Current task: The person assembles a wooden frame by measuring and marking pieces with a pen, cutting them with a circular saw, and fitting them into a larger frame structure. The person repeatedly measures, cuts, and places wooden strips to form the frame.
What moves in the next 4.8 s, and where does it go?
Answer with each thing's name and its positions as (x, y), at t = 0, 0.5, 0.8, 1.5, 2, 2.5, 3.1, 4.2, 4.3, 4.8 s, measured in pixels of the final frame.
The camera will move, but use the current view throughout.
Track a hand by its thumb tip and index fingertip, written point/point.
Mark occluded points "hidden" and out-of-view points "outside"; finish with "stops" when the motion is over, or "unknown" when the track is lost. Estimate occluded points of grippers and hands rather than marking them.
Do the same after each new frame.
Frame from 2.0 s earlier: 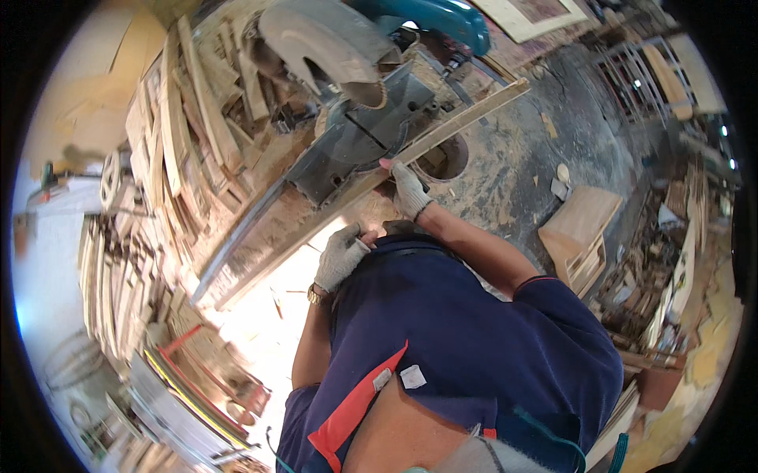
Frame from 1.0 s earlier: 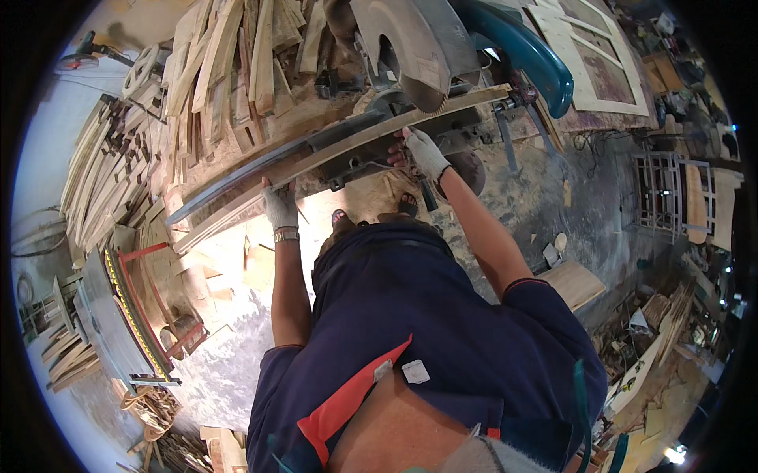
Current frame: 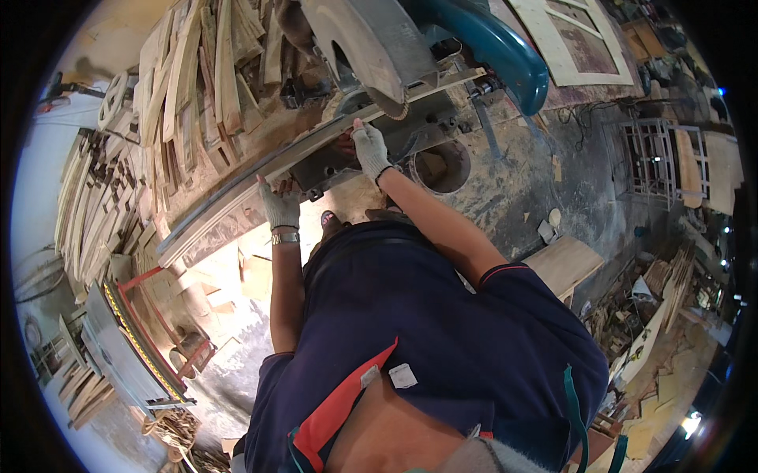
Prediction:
bundle of long wooden strips: (314, 143) (309, 145) (304, 146) (294, 155) (279, 171) (256, 187) (271, 180) (260, 188) stops
left hand: (252, 176)/(266, 175) (255, 167)/(265, 165) (257, 161)/(270, 156) (238, 209)/(252, 202) (220, 203)/(234, 198) (178, 238)/(198, 249) (190, 229)/(201, 246) (177, 258)/(183, 242) (176, 254)/(185, 248) (190, 257)/(187, 238)
right hand: (357, 119)/(348, 132) (352, 120)/(343, 132) (353, 119)/(342, 130) (355, 119)/(346, 131) (383, 111)/(371, 116) (404, 99)/(400, 105) (412, 90)/(424, 99) (406, 94)/(411, 102) stops

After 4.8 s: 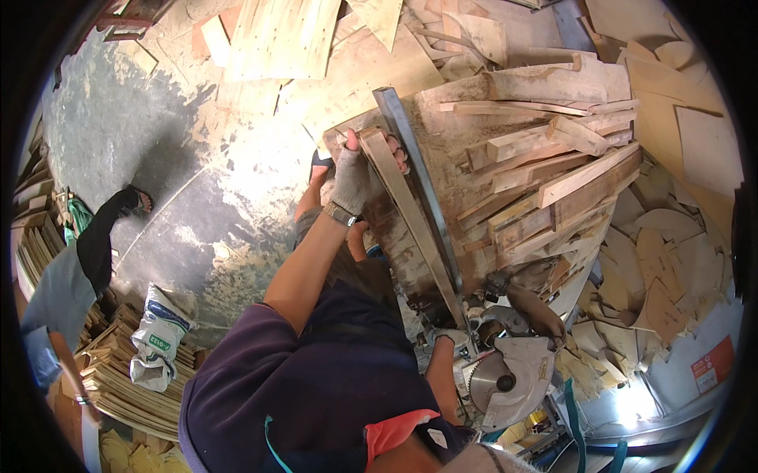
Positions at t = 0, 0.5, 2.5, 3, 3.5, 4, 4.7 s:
bundle of long wooden strips: (418, 227) (418, 227) (391, 223) (428, 253) (455, 286) (454, 273) (441, 252)
left hand: (342, 125)/(382, 134) (345, 129)/(383, 137) (398, 205)/(362, 182) (438, 268)/(429, 254) (460, 268)/(452, 261) (445, 210)/(445, 206) (431, 178)/(430, 176)
right hand: (469, 331)/(460, 319) (471, 333)/(462, 322) (444, 320)/(448, 324) (456, 315)/(451, 304) (460, 304)/(450, 295) (466, 316)/(453, 305) (463, 303)/(447, 293)

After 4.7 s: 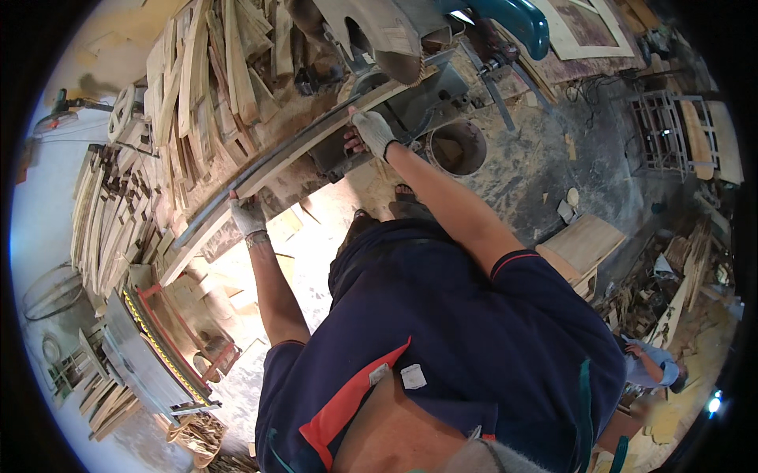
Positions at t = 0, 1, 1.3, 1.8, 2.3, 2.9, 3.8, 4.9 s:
bundle of long wooden strips: (288, 157) (275, 170) (276, 171) (277, 159) (271, 163) stops
miter saw with teal handle: (409, 26) (409, 26) (409, 26) (405, 12) (427, 62) stops
left hand: (228, 192)/(236, 186) (269, 155)/(281, 150) (278, 151)/(287, 144) (282, 140)/(280, 143) (266, 142)/(270, 141) (258, 152)/(271, 142) (257, 151)/(270, 144) (258, 152)/(270, 151)
right hand: (349, 107)/(348, 126) (355, 107)/(354, 124) (342, 126)/(357, 133) outside (473, 91)/(483, 68) (474, 91)/(481, 74) (472, 97)/(481, 82) (471, 97)/(480, 78)

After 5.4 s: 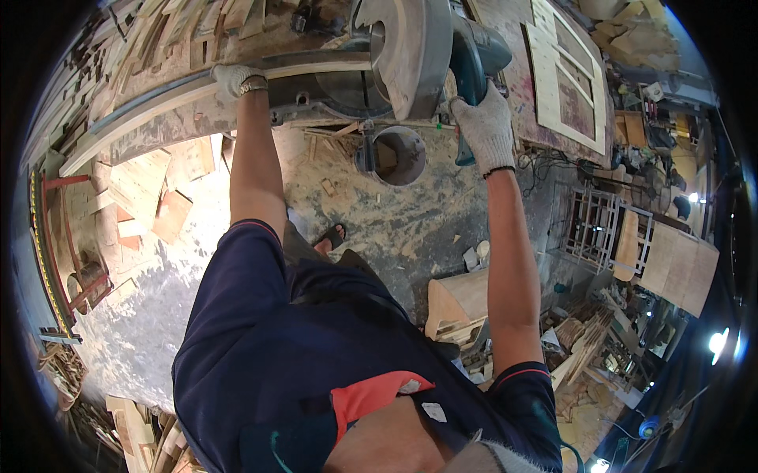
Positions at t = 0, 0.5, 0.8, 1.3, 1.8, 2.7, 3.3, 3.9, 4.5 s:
bundle of long wooden strips: (219, 86) (218, 87) (217, 86) (217, 86) (217, 88) (205, 93) (113, 258) (154, 302) (98, 290)
miter saw with teal handle: (428, 54) (426, 55) (426, 56) (424, 58) (420, 64) (414, 54) outside outside outside
small wood offcuts: hidden hidden hidden hidden hidden hidden (395, 72) (387, 79) (411, 154)
left hand: (218, 66)/(231, 67) (214, 66)/(230, 62) (214, 69)/(229, 65) (215, 66)/(230, 69) (215, 69)/(229, 68) (214, 68)/(224, 64) (132, 239)/(125, 255) (189, 304)/(184, 314) (131, 273)/(124, 276)
right hand: (454, 102)/(469, 93) (452, 106)/(467, 95) (449, 109)/(467, 97) (448, 113)/(469, 99) (438, 123)/(463, 106) (431, 120)/(448, 109) (518, 30)/(510, 15) (381, 93)/(393, 64) (398, 155)/(403, 154)

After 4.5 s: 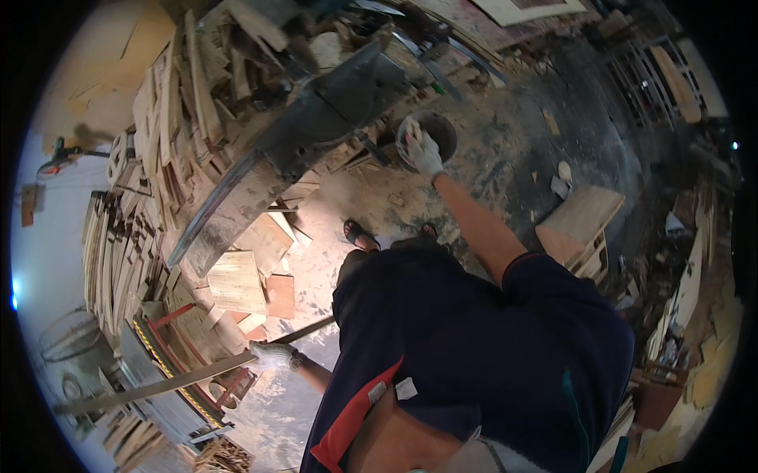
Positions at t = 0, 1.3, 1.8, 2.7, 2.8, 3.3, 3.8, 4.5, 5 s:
bundle of long wooden strips: (225, 365) (383, 182) (495, 47) (525, 27) (520, 28) (505, 19) outside outside outside
left hand: (248, 342)/(245, 348) (461, 157)/(427, 135) (546, 66)/(528, 46) (565, 46)/(555, 46) (560, 52)/(549, 52) (536, 32)/(527, 39) (488, 7)/(484, 13) (464, 23)/(434, 37) (482, 24)/(474, 26)
right hand: (408, 138)/(416, 135) (509, 251)/(511, 254) (552, 216)/(551, 221) (592, 113)/(588, 103) (595, 115)/(591, 106) (593, 82)/(588, 78) (514, 16)/(509, 23) (527, 26)/(528, 33) (539, 25)/(545, 28)

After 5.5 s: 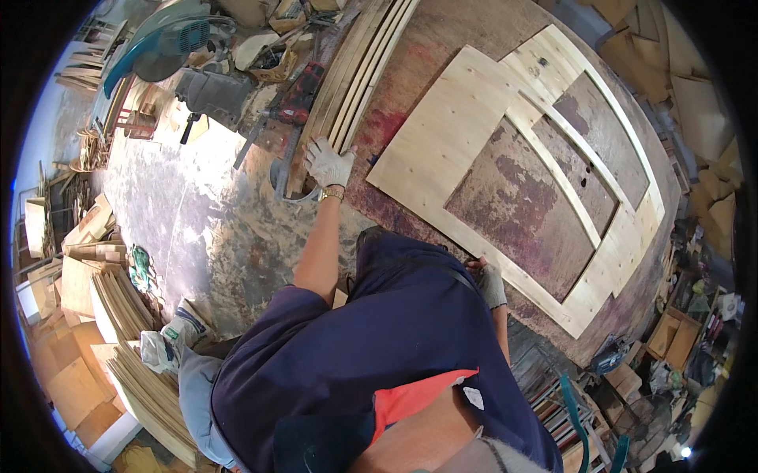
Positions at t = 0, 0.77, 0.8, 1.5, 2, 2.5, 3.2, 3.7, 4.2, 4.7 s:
bundle of long wooden strips: (370, 65) (387, 56) (389, 52) (384, 53) (392, 44) (387, 55) (391, 71) (387, 66) (392, 54) (378, 85)
left hand: (354, 147)/(318, 138) (360, 165)/(340, 150) (363, 164)/(342, 148) (356, 161)/(334, 148) (369, 143)/(338, 130) (358, 148)/(334, 137) (347, 167)/(325, 158) (345, 166)/(317, 155) (348, 149)/(323, 140) (313, 173)/(302, 179)

